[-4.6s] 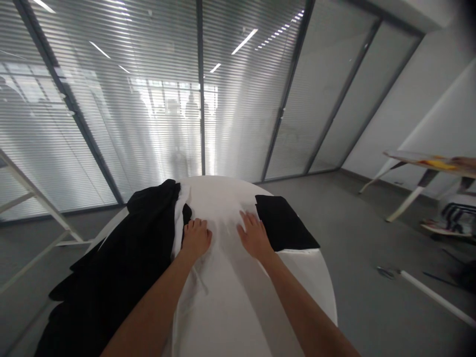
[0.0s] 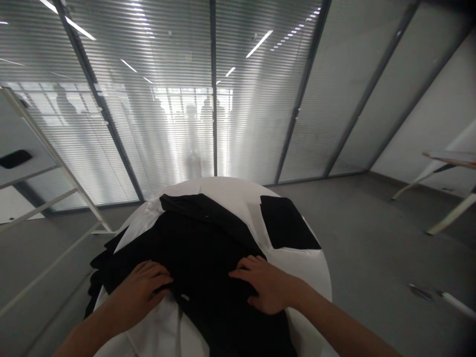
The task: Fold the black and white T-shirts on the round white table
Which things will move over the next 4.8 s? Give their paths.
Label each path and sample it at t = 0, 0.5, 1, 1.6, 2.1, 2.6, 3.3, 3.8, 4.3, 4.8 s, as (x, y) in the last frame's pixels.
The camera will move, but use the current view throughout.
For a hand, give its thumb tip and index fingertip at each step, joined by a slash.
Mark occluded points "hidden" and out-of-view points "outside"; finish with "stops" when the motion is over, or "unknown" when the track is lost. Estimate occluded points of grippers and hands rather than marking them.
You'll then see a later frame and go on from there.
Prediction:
black Nike T-shirt: (205, 263) (210, 250) (210, 264) (216, 270) (214, 260) (212, 195) (195, 238) (197, 250) (196, 262) (192, 182)
left hand: (165, 291)/(178, 283) (162, 247)/(167, 241) (182, 204)/(187, 198) (197, 214)/(201, 209) (197, 233)/(198, 230) (165, 155)/(167, 153) (159, 190)/(160, 180) (157, 216)/(158, 209) (144, 229)/(148, 221) outside/(49, 51)
right hand: (255, 306)/(230, 277) (276, 263)/(273, 268) (263, 308)/(237, 300) (204, 230)/(199, 231) (226, 199)/(225, 195) (253, 211)/(239, 198) (244, 241)/(219, 222) (247, 224)/(249, 219) (267, 217)/(261, 210) unknown

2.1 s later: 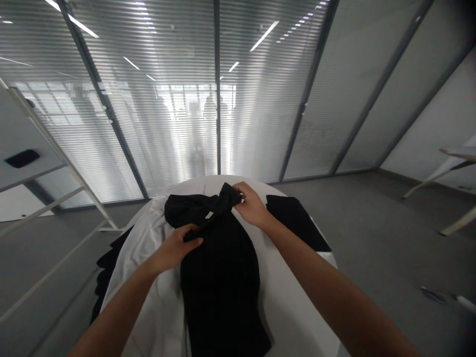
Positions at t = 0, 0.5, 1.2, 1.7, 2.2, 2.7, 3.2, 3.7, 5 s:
black Nike T-shirt: (219, 263) (218, 199) (200, 242) (202, 253) (203, 265) (214, 187) (223, 231) (230, 249) (229, 265)
left hand: (202, 234)/(203, 231) (169, 154)/(170, 153) (163, 191)/(164, 181) (161, 218)/(162, 210) (148, 233)/(151, 223) outside/(41, 42) (183, 132)/(180, 133) (184, 199)/(178, 201) (148, 282)/(140, 286)
right hand: (231, 199)/(231, 195) (263, 215)/(247, 200) (252, 246)/(226, 224) (254, 227)/(256, 221) (278, 222)/(270, 214) unknown

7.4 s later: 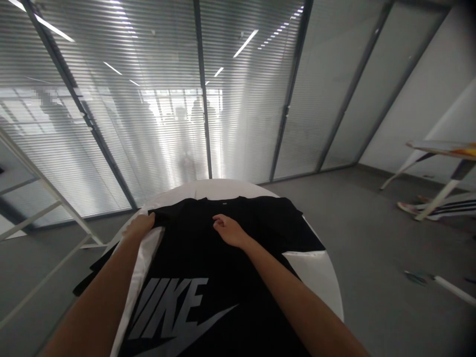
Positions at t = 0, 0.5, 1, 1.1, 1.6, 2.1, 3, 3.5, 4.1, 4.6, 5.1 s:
black Nike T-shirt: (219, 282) (216, 277) (214, 276) (214, 275) (212, 272) (214, 264) (216, 268) (216, 265) (224, 265) (224, 265) (231, 274)
right hand: (215, 224)/(212, 219) (190, 229)/(191, 219) (190, 229)/(190, 220) (190, 229)/(190, 220) (191, 229)/(190, 220) (210, 207)/(205, 204) (204, 222)/(202, 211) (193, 231)/(203, 217) (200, 230)/(203, 226) (265, 204)/(266, 204) (287, 210)/(291, 215)

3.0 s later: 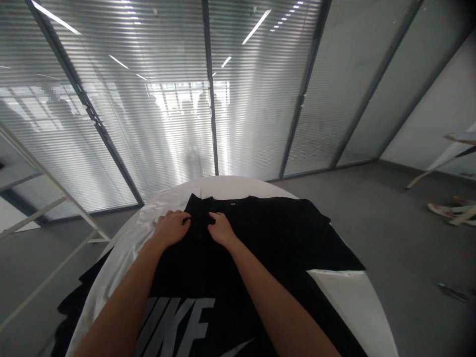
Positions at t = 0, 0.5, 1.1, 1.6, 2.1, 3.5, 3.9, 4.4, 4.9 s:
black Nike T-shirt: (225, 296) (224, 291) (237, 298) (237, 298) (244, 301) (247, 301) (244, 300) (249, 297) (251, 293)
left hand: (190, 219)/(191, 216) (195, 210)/(193, 201) (200, 233)/(201, 219) stops
right hand: (210, 227)/(207, 214) (197, 237)/(209, 220) (205, 237)/(208, 231) (283, 208)/(284, 208) (309, 215)/(313, 220) (297, 189)/(296, 186) (262, 202)/(262, 190) (280, 204)/(279, 206) (277, 241)/(281, 243)

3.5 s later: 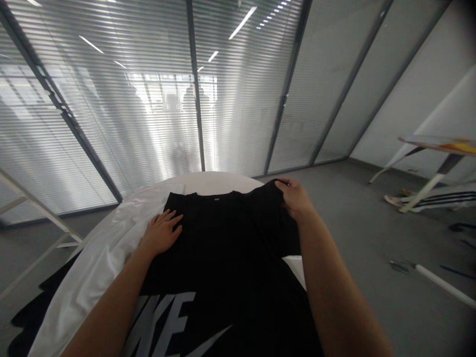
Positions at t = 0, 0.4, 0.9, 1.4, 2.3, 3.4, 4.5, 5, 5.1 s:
black Nike T-shirt: (219, 288) (219, 288) (224, 285) (229, 282) (228, 281) (223, 275) (215, 272) (210, 271) (209, 271)
right hand: (275, 182)/(275, 180) (243, 195)/(244, 184) (260, 197)/(259, 199) (256, 232)/(261, 234) (263, 229)/(270, 234) (257, 225)/(262, 230) (255, 227)/(260, 229) (256, 223)/(254, 222) (255, 221)/(253, 220)

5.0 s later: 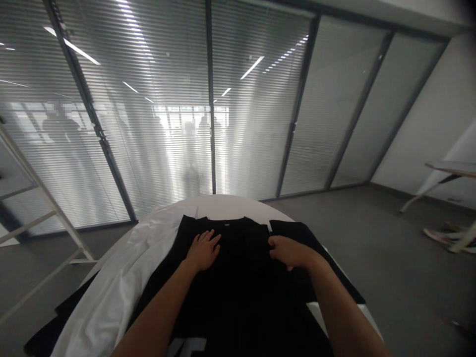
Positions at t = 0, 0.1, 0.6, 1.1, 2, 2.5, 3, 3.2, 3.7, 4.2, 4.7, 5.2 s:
black Nike T-shirt: (227, 312) (227, 312) (224, 303) (220, 315) (203, 307) (194, 310) (190, 323) (194, 322) (202, 310) (234, 294) (232, 323) (226, 338)
left hand: (220, 246)/(221, 236) (220, 246)/(222, 236) (226, 231)/(231, 232) (258, 246)/(248, 235) (211, 203)/(213, 206) (187, 217)/(188, 216) (184, 231)/(175, 235) (184, 235)/(182, 234) (192, 225)/(195, 224) (208, 237)/(208, 232) (211, 294)/(231, 273) (212, 311)/(226, 296)
right hand: (273, 257)/(271, 255) (272, 254)/(270, 253) (256, 257)/(250, 244) (246, 290)/(234, 260) (241, 328)/(220, 291) outside (221, 316)/(214, 302) (231, 263)/(231, 252) (226, 227)/(229, 226) unknown

